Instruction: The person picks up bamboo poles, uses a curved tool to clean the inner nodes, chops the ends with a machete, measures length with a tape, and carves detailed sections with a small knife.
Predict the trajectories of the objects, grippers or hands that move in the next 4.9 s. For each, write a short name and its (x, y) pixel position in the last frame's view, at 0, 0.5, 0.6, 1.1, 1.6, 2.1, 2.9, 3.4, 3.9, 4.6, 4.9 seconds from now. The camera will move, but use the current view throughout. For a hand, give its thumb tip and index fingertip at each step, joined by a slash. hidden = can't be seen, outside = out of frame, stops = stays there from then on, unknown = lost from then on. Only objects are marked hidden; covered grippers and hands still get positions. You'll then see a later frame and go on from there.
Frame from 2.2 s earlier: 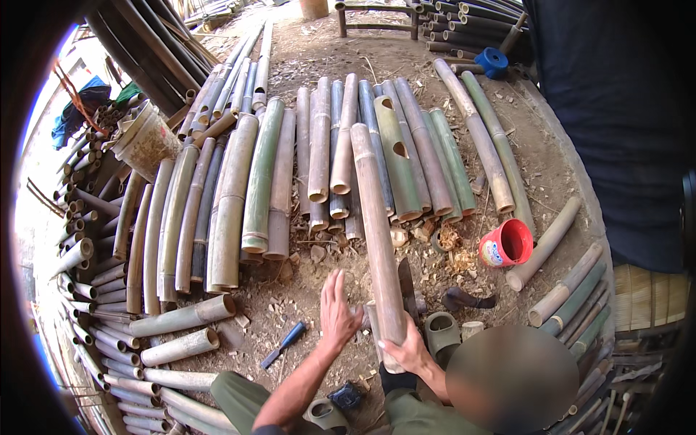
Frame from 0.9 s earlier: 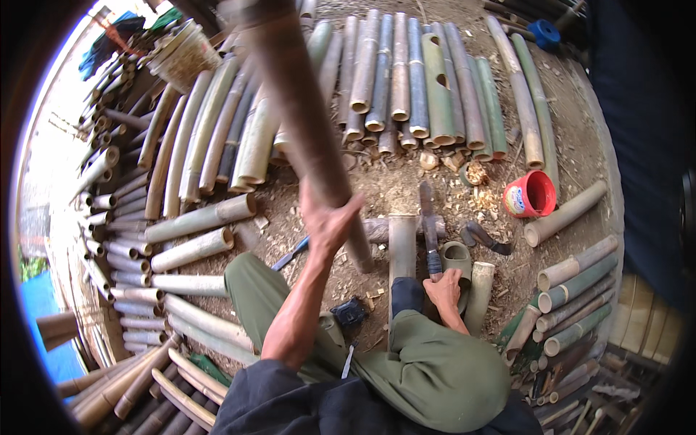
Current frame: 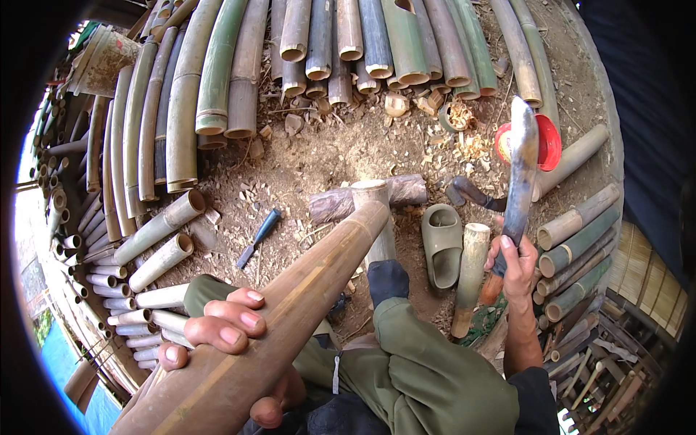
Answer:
long brown bamboo pole: (281, 315) (291, 314) (287, 315) (273, 49) (261, 103) stops
machete with wooden handle: (517, 207) (439, 233) (463, 224) (475, 218) (317, 129) (315, 165) (322, 199) (319, 199) (325, 200) (333, 171) (329, 225)
short bamboo mallet with whittled handle: (471, 277) (471, 277) (471, 277) (471, 277) (476, 275) (461, 268) (530, 215) (524, 120) (549, 148) (502, 176) (493, 202)
left hand: outside/(179, 344) (300, 422)/(183, 353) (293, 423)/(183, 341) (288, 82)/(242, 72) (333, 160)/(320, 168) (296, 189)/(284, 191) (307, 206)/(284, 211) (307, 208)/(285, 212) (309, 204)/(283, 216) (319, 177)/(278, 171) (302, 243)/(293, 239)
right hand: (505, 241)/(499, 222) (461, 234)/(465, 227) (482, 228)/(487, 223) (483, 260)/(500, 220) (464, 274)/(494, 260) (448, 311)/(476, 274) (512, 291)/(527, 232) (512, 139)/(533, 82) (509, 159)/(532, 106) (491, 233)/(505, 178) (482, 262)/(497, 208)

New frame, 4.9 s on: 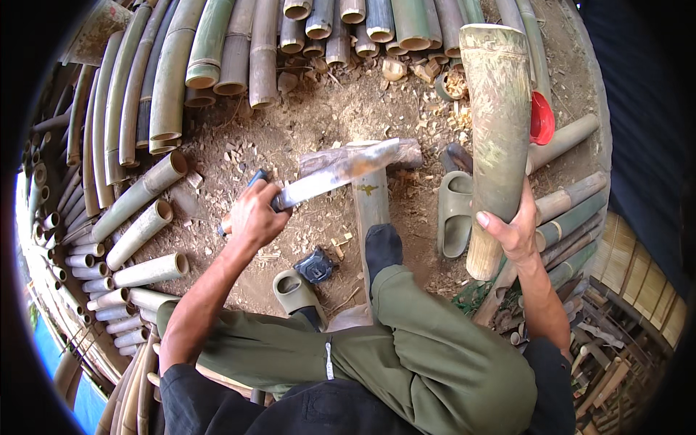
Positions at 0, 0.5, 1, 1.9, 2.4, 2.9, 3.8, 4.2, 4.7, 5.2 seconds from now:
machete with wooden handle: (315, 184) (313, 209) (310, 202) (310, 198) (308, 193) (322, 216) (305, 151) (306, 157) (297, 163) (309, 202)
short bamboo mallet with whittled handle: (499, 147) (492, 140) (404, 269) (376, 307) (428, 191) (423, 270) (487, 128) (483, 103) (390, 160) (438, 114)
left hand: (286, 204)/(276, 200) (281, 224)/(276, 216) (273, 212)/(270, 211) (273, 208)/(269, 205) (275, 204)/(270, 204) (296, 228)/(282, 215) (285, 161)/(255, 167) (287, 167)/(261, 172) (290, 170)/(262, 176) (281, 219)/(276, 202)
right hand: (486, 214)/(496, 163) (481, 202)/(495, 146) (440, 228)/(417, 202) (431, 259)/(411, 242) (453, 212)/(436, 184) (465, 265)/(457, 221) (472, 190)/(495, 125) (438, 154)/(474, 95) (420, 189)/(427, 130) (449, 178)/(474, 113)

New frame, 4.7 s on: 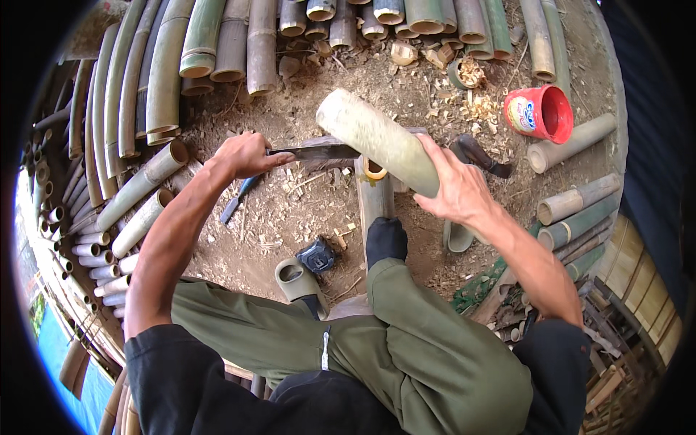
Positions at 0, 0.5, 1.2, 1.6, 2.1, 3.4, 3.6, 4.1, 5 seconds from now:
machete with wooden handle: (299, 153) (312, 194) (306, 179) (315, 101) stops
short bamboo mallet with whittled handle: (397, 152) (450, 107) (420, 183) (412, 236) stops
small curved knife with dark handle: (483, 158) (483, 158) (483, 158) (483, 158) (521, 147) (384, 201) (399, 179) (390, 182) (348, 180)
left hand: (292, 161)/(264, 166) (283, 210)/(278, 194) (284, 191)/(274, 182) (298, 124)/(276, 114) (321, 191)/(312, 187) (392, 202)/(388, 221) (403, 180)/(408, 198) (400, 200)/(409, 196) (343, 188)/(335, 185)
right hand: (427, 187)/(438, 125) (458, 180)/(489, 111) (445, 198)/(423, 172) (437, 249)/(452, 232) (512, 146)/(513, 122) (388, 229)/(391, 201) (414, 208)/(409, 184) (401, 183)/(410, 180) (369, 168)/(351, 176)

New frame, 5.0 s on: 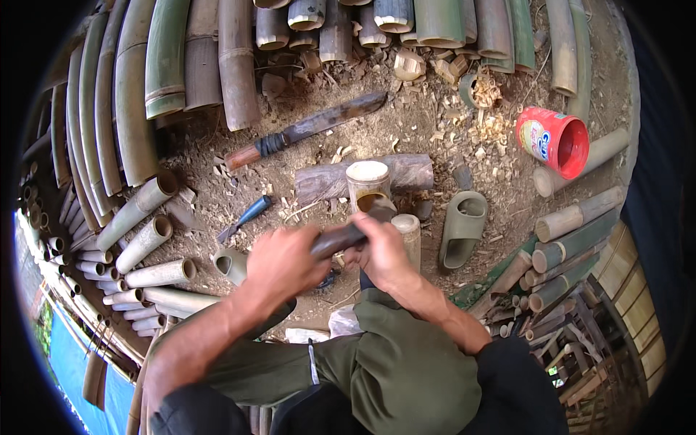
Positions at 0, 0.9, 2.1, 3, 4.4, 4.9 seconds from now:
small curved knife with dark handle: (343, 237) (353, 271) (338, 238) (297, 203) (398, 218) (427, 159)
left hand: (338, 253)/(330, 246) (332, 298)/(330, 279) (317, 258)/(304, 249) (350, 227)/(340, 228) (393, 210)/(405, 219) (361, 205)/(383, 193)
right hand: (363, 220)/(345, 231) (362, 253)/(351, 257) (341, 227)/(330, 230) (380, 209)/(357, 203) (412, 229)/(405, 213) (395, 222)/(398, 216)

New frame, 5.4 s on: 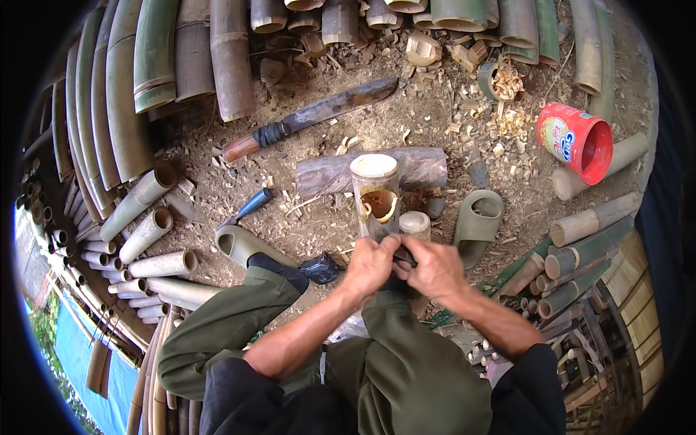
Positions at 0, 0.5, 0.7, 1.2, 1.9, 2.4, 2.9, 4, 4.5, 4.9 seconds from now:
small curved knife with dark handle: (394, 246) (411, 237) (412, 242) (411, 239) (414, 236) (443, 139) (371, 255) (353, 222) (333, 239) (369, 261)
left hand: (394, 234)/(403, 247) (411, 221)/(430, 222) (408, 226)/(427, 221) (408, 223)/(432, 222) (409, 224)/(409, 226) (365, 193)/(396, 192) (360, 297)/(349, 268) (317, 243)/(310, 225) (294, 248)/(297, 233) (364, 286)/(358, 262)
right hand: (397, 263)/(400, 240) (435, 257)/(428, 232) (437, 259)/(426, 237) (436, 254)/(433, 235) (413, 259)/(414, 230) (400, 212)/(404, 204) (369, 242)/(365, 256) (382, 202)/(359, 201) (359, 232)/(336, 227) (372, 243)/(367, 243)

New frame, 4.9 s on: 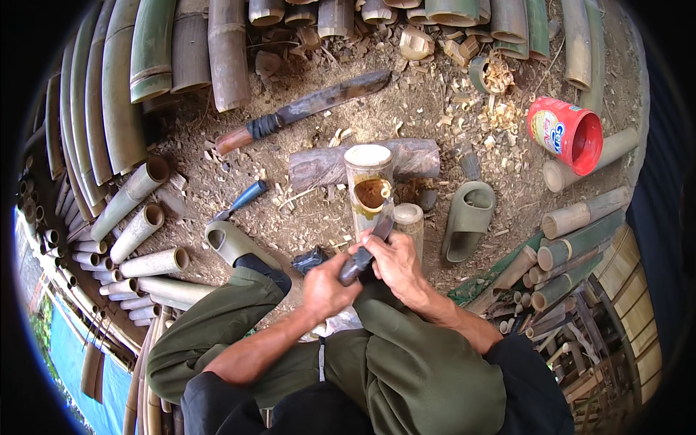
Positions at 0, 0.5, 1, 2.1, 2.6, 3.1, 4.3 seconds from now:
small curved knife with dark handle: (362, 254) (334, 239) (352, 248) (356, 203) (370, 244) (413, 211) (387, 237)
left hand: (358, 280)/(352, 256) (288, 253)/(294, 239) (310, 260)/(314, 250) (320, 208)/(312, 205) (368, 301)/(334, 283) (417, 201)/(417, 233) (387, 227)/(395, 256)
right hand: (366, 235)/(360, 236) (349, 233)/(329, 232) (367, 242)/(352, 237) (375, 193)/(353, 187) (371, 252)/(361, 237) (426, 235)/(421, 210) (391, 256)/(389, 237)

